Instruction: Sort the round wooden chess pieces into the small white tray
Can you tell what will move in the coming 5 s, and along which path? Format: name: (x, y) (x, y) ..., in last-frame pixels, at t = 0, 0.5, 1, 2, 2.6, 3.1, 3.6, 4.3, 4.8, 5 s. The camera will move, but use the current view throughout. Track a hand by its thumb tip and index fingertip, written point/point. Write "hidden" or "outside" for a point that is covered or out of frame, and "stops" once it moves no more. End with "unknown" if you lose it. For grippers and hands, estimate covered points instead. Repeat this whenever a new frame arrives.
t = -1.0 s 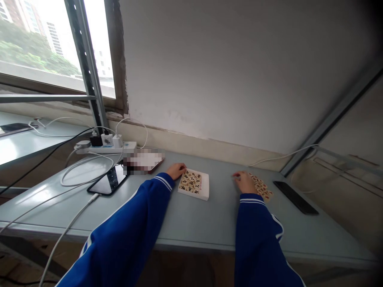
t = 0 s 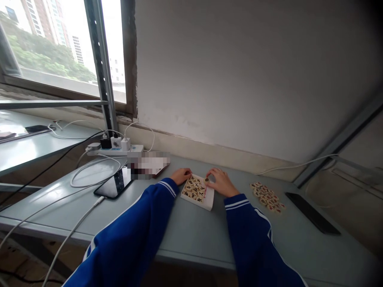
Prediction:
round wooden chess piece: (206, 180) (245, 183) hidden hidden hidden hidden hidden hidden hidden hidden
round wooden chess piece: hidden hidden hidden hidden hidden hidden hidden (203, 197) (246, 193) (249, 190)
right hand: (207, 183)/(208, 179) (247, 186)/(245, 186) (207, 189)/(204, 184) (220, 179)/(219, 177) (217, 190)/(213, 185) (216, 185)/(212, 181) (244, 189)/(239, 188) (203, 202)/(198, 197) (250, 197)/(247, 197) (252, 195)/(247, 194)

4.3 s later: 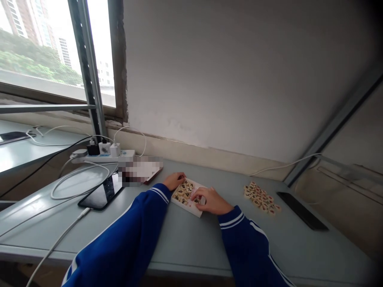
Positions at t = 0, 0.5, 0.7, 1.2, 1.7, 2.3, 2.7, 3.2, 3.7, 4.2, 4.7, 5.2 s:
round wooden chess piece: (196, 201) (239, 194) (242, 191) hidden hidden hidden hidden hidden hidden hidden hidden hidden
round wooden chess piece: hidden hidden hidden (191, 183) (201, 181) hidden hidden hidden hidden hidden hidden hidden
round wooden chess piece: hidden hidden hidden hidden hidden hidden (188, 194) (197, 190) (237, 189) hidden hidden hidden
round wooden chess piece: hidden hidden hidden hidden hidden hidden hidden hidden hidden hidden (188, 193) (233, 193)
right hand: (197, 206)/(192, 201) (243, 198)/(240, 198) (245, 196)/(240, 195) (192, 188)/(190, 187) (198, 185)/(200, 182) (227, 182)/(224, 177) (189, 199)/(185, 194) (196, 194)/(196, 189) (240, 189)/(237, 190) (196, 194)/(187, 188) (190, 196)/(185, 189) (236, 194)/(233, 193)

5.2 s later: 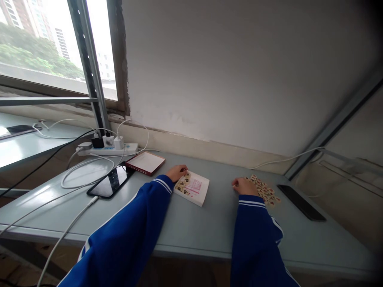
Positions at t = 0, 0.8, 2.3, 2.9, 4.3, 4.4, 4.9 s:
round wooden chess piece: hidden hidden hidden (184, 192) (184, 192) (184, 191) (228, 188)
right hand: (237, 186)/(234, 185) (188, 184)/(185, 180) (194, 182)/(195, 177) (207, 179)/(203, 173) (190, 192)/(184, 185) (186, 196)/(180, 191) (228, 190)/(227, 186)

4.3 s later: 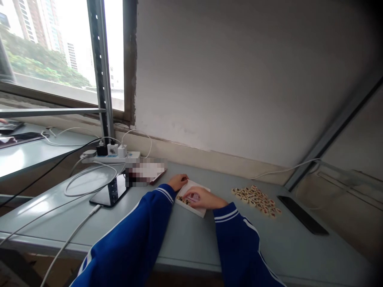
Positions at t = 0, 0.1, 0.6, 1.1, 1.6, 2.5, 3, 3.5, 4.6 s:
small white tray: (192, 199) (193, 200) (193, 197) (193, 198) (193, 200) (193, 196) (194, 194) (192, 193) (191, 188)
folded pink-printed paper sheet: (194, 197) (194, 197) (194, 197) (194, 197) (194, 197) (194, 197) (194, 197) (196, 189) (212, 184)
round wooden chess piece: (186, 202) (186, 200) (229, 198) (253, 208) hidden hidden hidden hidden hidden
round wooden chess piece: hidden hidden (181, 198) (181, 198) (183, 198) (244, 202) hidden hidden hidden
right hand: (192, 202)/(186, 195) (188, 206)/(182, 201) (230, 201)/(228, 196) (253, 208)/(253, 210) (184, 202)/(182, 197) (245, 205)/(245, 202) (209, 195)/(205, 189) (196, 193)/(198, 189) (215, 182)/(213, 176)

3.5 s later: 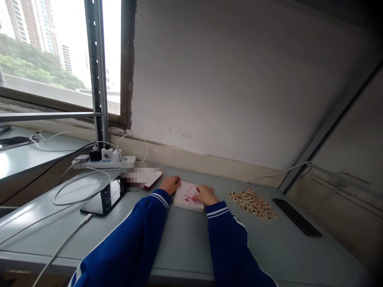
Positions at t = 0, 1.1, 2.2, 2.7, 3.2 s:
folded pink-printed paper sheet: (192, 195) (208, 189) (192, 191) (188, 195) (188, 199)
left hand: (180, 182)/(180, 183) (183, 192)/(185, 180) (192, 185)/(184, 190) (186, 190)/(188, 182) (185, 196)/(186, 190)
right hand: (193, 198)/(195, 193) (212, 186)/(210, 180) (198, 187)/(198, 186) (193, 194)/(193, 189) (194, 197)/(193, 187)

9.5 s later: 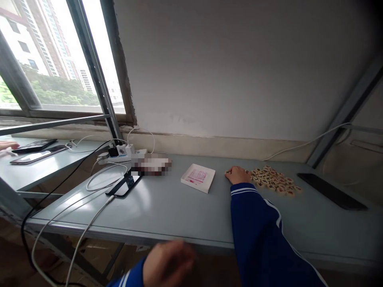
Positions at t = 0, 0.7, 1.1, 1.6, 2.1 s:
small white tray: (198, 178) (200, 190) (202, 190) (203, 188) (204, 187)
round wooden chess piece: (228, 173) (197, 171) stops
left hand: (189, 263)/(194, 261) (195, 169)/(197, 170) (195, 169)/(198, 170) (198, 177)/(199, 172) (198, 177)/(199, 172)
right hand: (228, 174)/(229, 173) (197, 170)/(198, 171) (196, 173)/(197, 169) (244, 173)/(246, 172) (244, 173)/(244, 173)

